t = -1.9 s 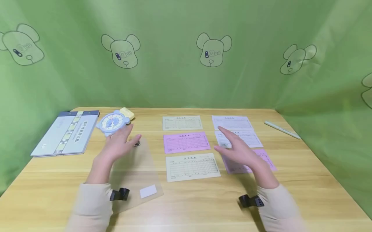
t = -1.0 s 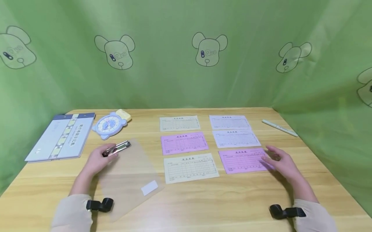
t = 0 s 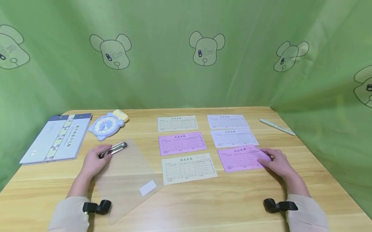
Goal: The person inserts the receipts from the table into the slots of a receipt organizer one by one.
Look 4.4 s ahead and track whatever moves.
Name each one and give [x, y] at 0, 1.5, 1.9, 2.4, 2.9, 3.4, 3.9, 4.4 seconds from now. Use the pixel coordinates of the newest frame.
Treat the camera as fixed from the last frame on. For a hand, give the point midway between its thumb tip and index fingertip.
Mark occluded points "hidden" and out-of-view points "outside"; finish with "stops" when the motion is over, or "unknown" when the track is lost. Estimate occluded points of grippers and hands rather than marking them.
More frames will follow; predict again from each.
pink receipt: [245, 159] [252, 155] [237, 146] [201, 143] [162, 151] [139, 161] [124, 166] [117, 166]
right hand: [267, 153] [280, 154] [267, 143] [229, 137] [192, 142] [168, 149] [154, 153] [148, 154]

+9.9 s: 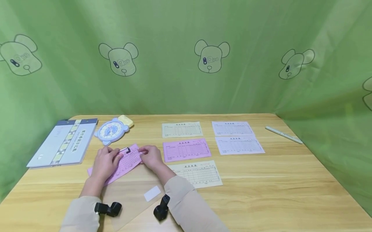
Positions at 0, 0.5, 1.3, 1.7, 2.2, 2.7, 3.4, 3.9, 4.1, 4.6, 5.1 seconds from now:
right hand: [149, 153] [156, 153] [205, 152] [221, 161] [219, 166] stops

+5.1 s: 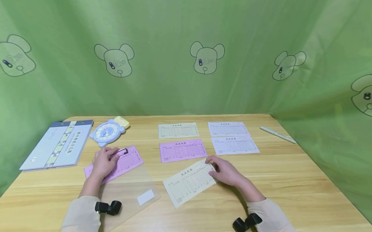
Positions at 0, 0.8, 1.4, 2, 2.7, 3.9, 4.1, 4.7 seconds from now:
pale yellow receipt: [190, 182] [191, 181] [169, 163] [141, 166] [127, 171] [118, 169] stops
right hand: [216, 167] [220, 168] [200, 154] [172, 157] [158, 161] [149, 161] stops

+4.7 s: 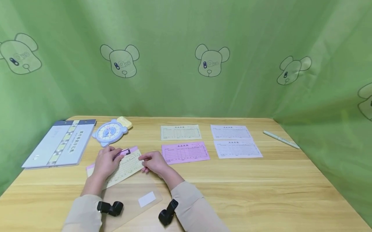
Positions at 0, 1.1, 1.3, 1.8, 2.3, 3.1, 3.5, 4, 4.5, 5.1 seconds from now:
right hand: [151, 162] [151, 161] [150, 160] [150, 158] [150, 157] [156, 156] [175, 150] [214, 140] [251, 136] [263, 143]

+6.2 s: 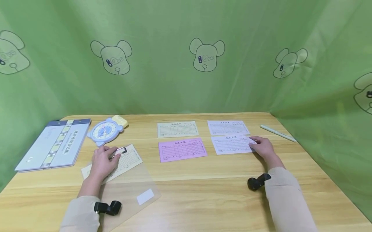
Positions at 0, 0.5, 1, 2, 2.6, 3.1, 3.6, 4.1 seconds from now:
white receipt: [234, 144] [236, 143] [237, 143] [198, 141] [165, 152] [146, 161] [132, 168] [124, 169]
right hand: [259, 140] [260, 142] [265, 144] [226, 138] [196, 142] [177, 149] [163, 156] [152, 160]

